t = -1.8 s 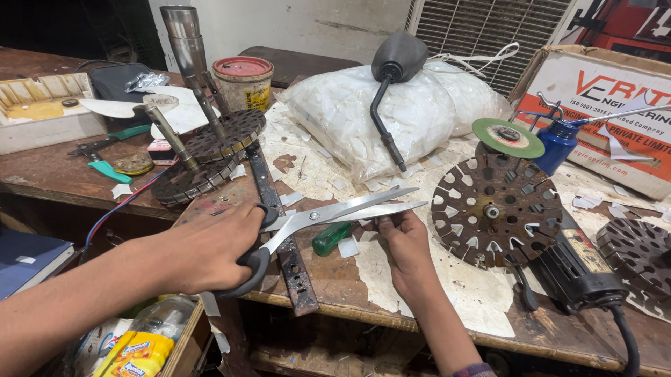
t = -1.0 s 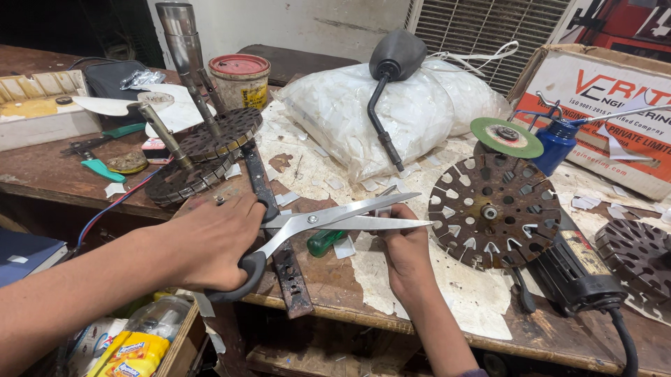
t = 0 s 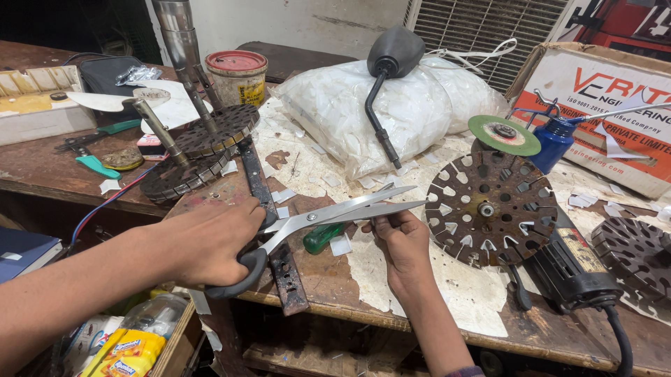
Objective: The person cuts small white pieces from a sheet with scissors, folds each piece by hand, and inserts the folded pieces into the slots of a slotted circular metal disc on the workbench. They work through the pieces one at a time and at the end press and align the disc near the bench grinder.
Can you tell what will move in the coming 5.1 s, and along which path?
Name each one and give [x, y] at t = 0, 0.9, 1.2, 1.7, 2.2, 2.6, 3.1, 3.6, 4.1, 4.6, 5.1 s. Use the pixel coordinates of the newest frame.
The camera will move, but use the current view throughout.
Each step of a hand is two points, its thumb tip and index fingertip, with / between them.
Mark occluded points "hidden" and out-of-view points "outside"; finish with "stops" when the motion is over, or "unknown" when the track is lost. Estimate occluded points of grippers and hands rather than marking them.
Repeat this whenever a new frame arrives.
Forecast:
large scissors with black handles: [297, 221] [295, 223] [295, 223] [295, 223] [306, 223] [291, 206] [296, 213] [299, 220] stops
left hand: [247, 263]/[246, 231] [245, 266]/[248, 242] [245, 262]/[246, 243] [245, 262]/[246, 242] [248, 259]/[248, 240] [244, 246]/[238, 225] [245, 255]/[239, 228] [244, 260]/[248, 233] [247, 264]/[250, 239] [250, 263]/[249, 244] [247, 262]/[244, 232]
right hand: [375, 218]/[373, 208] [373, 222]/[369, 214] [372, 222]/[370, 215] [373, 220]/[368, 214] [360, 223]/[353, 219] [368, 213]/[363, 205] [370, 215]/[363, 208] [371, 218]/[366, 212] stops

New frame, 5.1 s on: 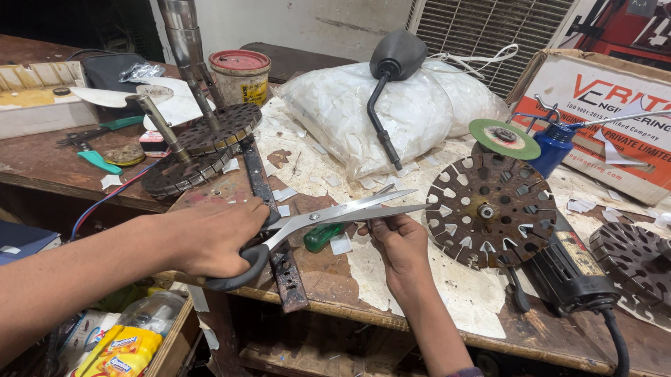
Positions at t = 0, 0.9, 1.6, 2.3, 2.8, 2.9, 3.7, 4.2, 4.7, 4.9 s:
large scissors with black handles: [299, 221] [304, 223] [305, 222] [310, 220] [310, 221] [309, 222] [306, 200] [299, 203] [304, 201] [304, 201]
left hand: [248, 259]/[245, 230] [258, 260]/[256, 231] [261, 262]/[254, 234] [257, 258]/[261, 239] [262, 259]/[261, 245] [262, 260]/[257, 246] [248, 238]/[242, 218] [247, 222]/[256, 195] [288, 192]/[290, 184] [366, 197]/[362, 188]
right hand: [372, 219]/[368, 213] [373, 223]/[371, 217] [373, 221]/[369, 214] [376, 217]/[372, 210] [376, 219]/[372, 208] [376, 218]/[372, 208] [371, 214]/[365, 205] [372, 214]/[368, 205] [380, 209]/[381, 198] [386, 207]/[383, 196]

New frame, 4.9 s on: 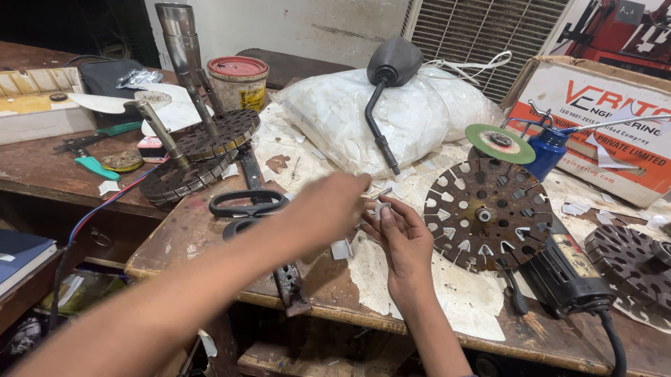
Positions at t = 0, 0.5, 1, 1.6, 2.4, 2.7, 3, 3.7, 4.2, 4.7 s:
small white insulation piece: [381, 210] [383, 215] [377, 209] [389, 210] [380, 208] [382, 209] [383, 213] [407, 208] [413, 220] [391, 215]
left hand: [367, 201]/[362, 192] [381, 202]/[377, 204] [369, 205]/[373, 199] [378, 212]/[378, 201] [375, 210]/[374, 202] [376, 210]/[375, 203] [376, 211]/[375, 203] [374, 232]/[404, 208] [400, 246]/[414, 223] [386, 214]/[378, 214]
right hand: [385, 211]/[382, 200] [386, 220]/[380, 205] [384, 215]/[384, 203] [397, 215]/[397, 205] [386, 215]/[389, 205] [386, 216]/[391, 206] [387, 217]/[392, 207] [412, 221]/[417, 213] [424, 226]/[421, 218] [397, 216]/[382, 211]

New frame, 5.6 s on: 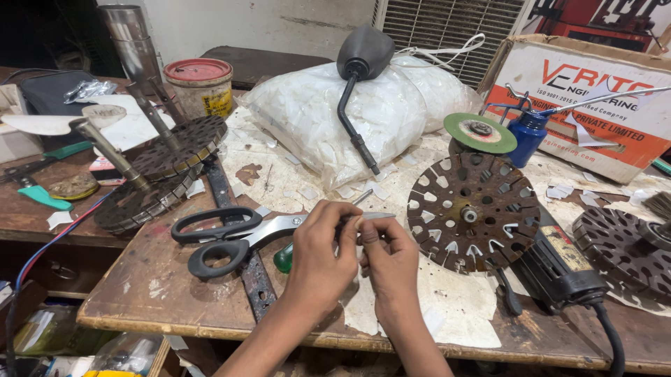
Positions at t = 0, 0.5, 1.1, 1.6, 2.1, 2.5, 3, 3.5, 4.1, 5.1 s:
small white insulation piece: [359, 224] [349, 225] hidden hidden hidden [490, 180] hidden hidden hidden [509, 168]
slotted metal disc with white inserts: [473, 213] [473, 213] [470, 202] [451, 185] [455, 188] [456, 188] [457, 187] [458, 187] [460, 181] [466, 174]
left hand: [356, 219]/[355, 214] [348, 218]/[351, 209] [354, 227]/[358, 215] [406, 219]/[428, 195] [493, 167]/[490, 155] [482, 168]/[482, 160] [476, 170]/[483, 163] [486, 173]/[489, 164] [474, 177]/[488, 159] [525, 152]/[519, 150]
right hand: [365, 224]/[359, 230] [358, 227]/[354, 233] [517, 212]/[523, 214] [497, 173]/[487, 163] [517, 176]/[489, 177] [515, 181]/[487, 182] [514, 180]/[488, 185] [516, 184]/[492, 188] [513, 181]/[488, 180] [513, 184]/[502, 171]

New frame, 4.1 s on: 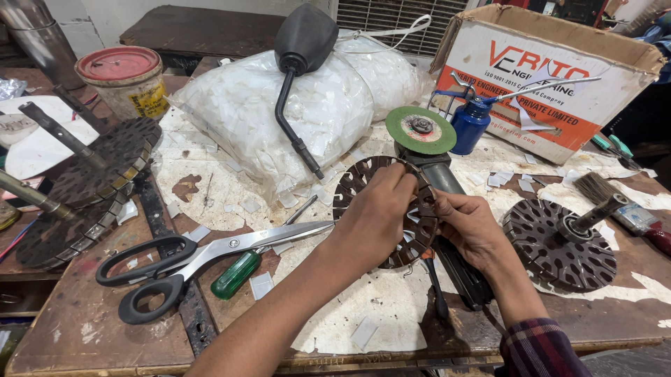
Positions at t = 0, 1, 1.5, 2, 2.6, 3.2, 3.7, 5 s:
small white insulation piece: hidden [432, 194] [439, 209] [442, 204] [369, 197] [303, 240] [317, 232] [319, 241]
left hand: [397, 209]/[408, 193] [437, 192]/[433, 189] [436, 213]/[433, 206] [435, 211]/[430, 204] [357, 191]/[357, 188] [269, 243]/[267, 223] [181, 260]/[159, 252] [156, 285]/[149, 265]
right hand: [440, 199]/[421, 192] [439, 203]/[433, 186] [443, 211]/[447, 206] [446, 211]/[444, 204] [387, 199]/[385, 181] [308, 243]/[304, 239] [321, 242]/[314, 236] [332, 246]/[325, 243]

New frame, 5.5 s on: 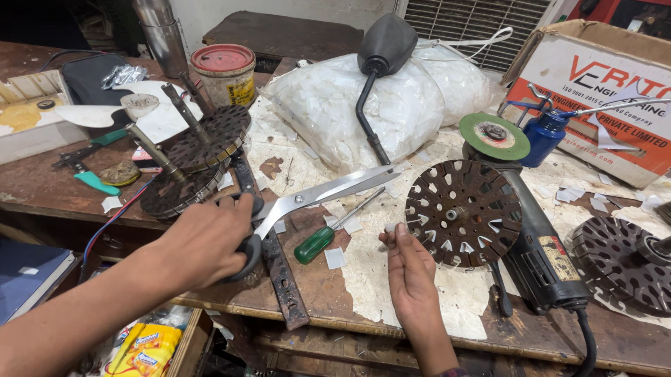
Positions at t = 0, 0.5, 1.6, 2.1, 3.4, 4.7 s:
large scissors with black handles: [286, 204] [305, 243] [316, 271] [317, 269] [318, 264] [320, 262]
small white insulation piece: [391, 228] [392, 231] [392, 244] hidden hidden hidden
left hand: [238, 250]/[241, 211] [259, 300]/[253, 254] [278, 332]/[269, 295] [280, 328]/[269, 291] [290, 319]/[271, 282] [295, 311]/[278, 290]
right hand: [405, 231]/[395, 230] [404, 235]/[395, 233] [390, 244]/[392, 227] [392, 241]/[394, 226] stops

